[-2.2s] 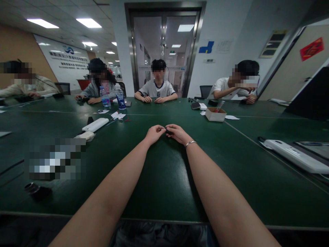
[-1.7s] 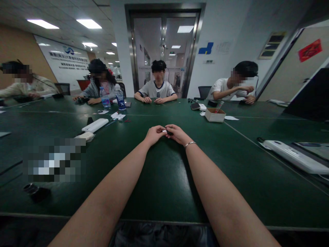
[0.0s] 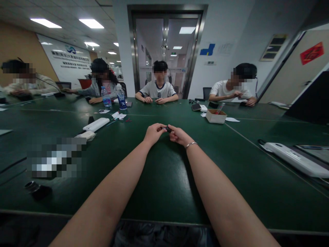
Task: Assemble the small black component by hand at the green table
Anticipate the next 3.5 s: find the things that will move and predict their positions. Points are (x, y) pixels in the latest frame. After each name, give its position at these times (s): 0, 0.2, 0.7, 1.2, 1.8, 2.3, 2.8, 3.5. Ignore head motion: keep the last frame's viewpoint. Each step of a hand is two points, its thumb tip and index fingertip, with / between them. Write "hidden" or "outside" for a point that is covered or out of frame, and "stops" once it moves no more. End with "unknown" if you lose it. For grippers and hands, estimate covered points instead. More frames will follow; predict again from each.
small black binder clip: (168, 129) (168, 128) (163, 127) (166, 127) (161, 129) (159, 127) (167, 129) (162, 128)
left hand: (166, 130)/(167, 128) (166, 128)/(166, 127) (158, 124)/(160, 132) (161, 125)/(163, 126) (160, 124)/(159, 128) (158, 122)/(160, 130) (164, 127)/(165, 126) (158, 124)/(158, 134)
right hand: (168, 124)/(170, 130) (168, 125)/(169, 129) (162, 130)/(163, 125) (165, 123)/(168, 128) (162, 128)/(160, 126) (158, 129)/(158, 128) (165, 125)/(167, 128) (159, 129)/(160, 128)

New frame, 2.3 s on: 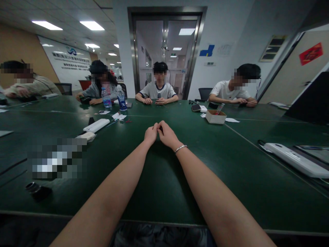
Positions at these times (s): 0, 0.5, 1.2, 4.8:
small black binder clip: (159, 128) (167, 130) (162, 129) hidden
small black binder clip: (39, 191) (39, 191) (39, 191) (164, 133)
left hand: (157, 123)/(159, 131) (164, 128)/(165, 127) (158, 125)/(158, 135) (162, 134)/(167, 136)
right hand: (158, 130)/(158, 129) (165, 126)/(167, 129) (159, 130)/(160, 129) unknown

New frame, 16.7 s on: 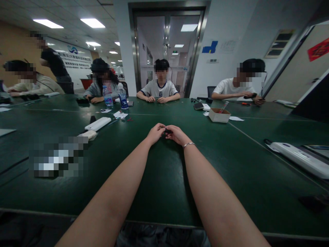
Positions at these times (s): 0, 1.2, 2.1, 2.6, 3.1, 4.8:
small black binder clip: (168, 132) (168, 132) (169, 130) (169, 131) (168, 132) (126, 156)
left hand: (164, 129)/(166, 128) (165, 129)/(166, 128) (167, 130)/(165, 130) (166, 129)/(165, 128) (165, 128)/(166, 128) (134, 161)/(133, 159)
right hand: (165, 128)/(166, 128) (166, 128)/(166, 129) (167, 127)/(167, 128) (167, 128)/(167, 128) (166, 127)/(167, 128) (205, 155)/(200, 141)

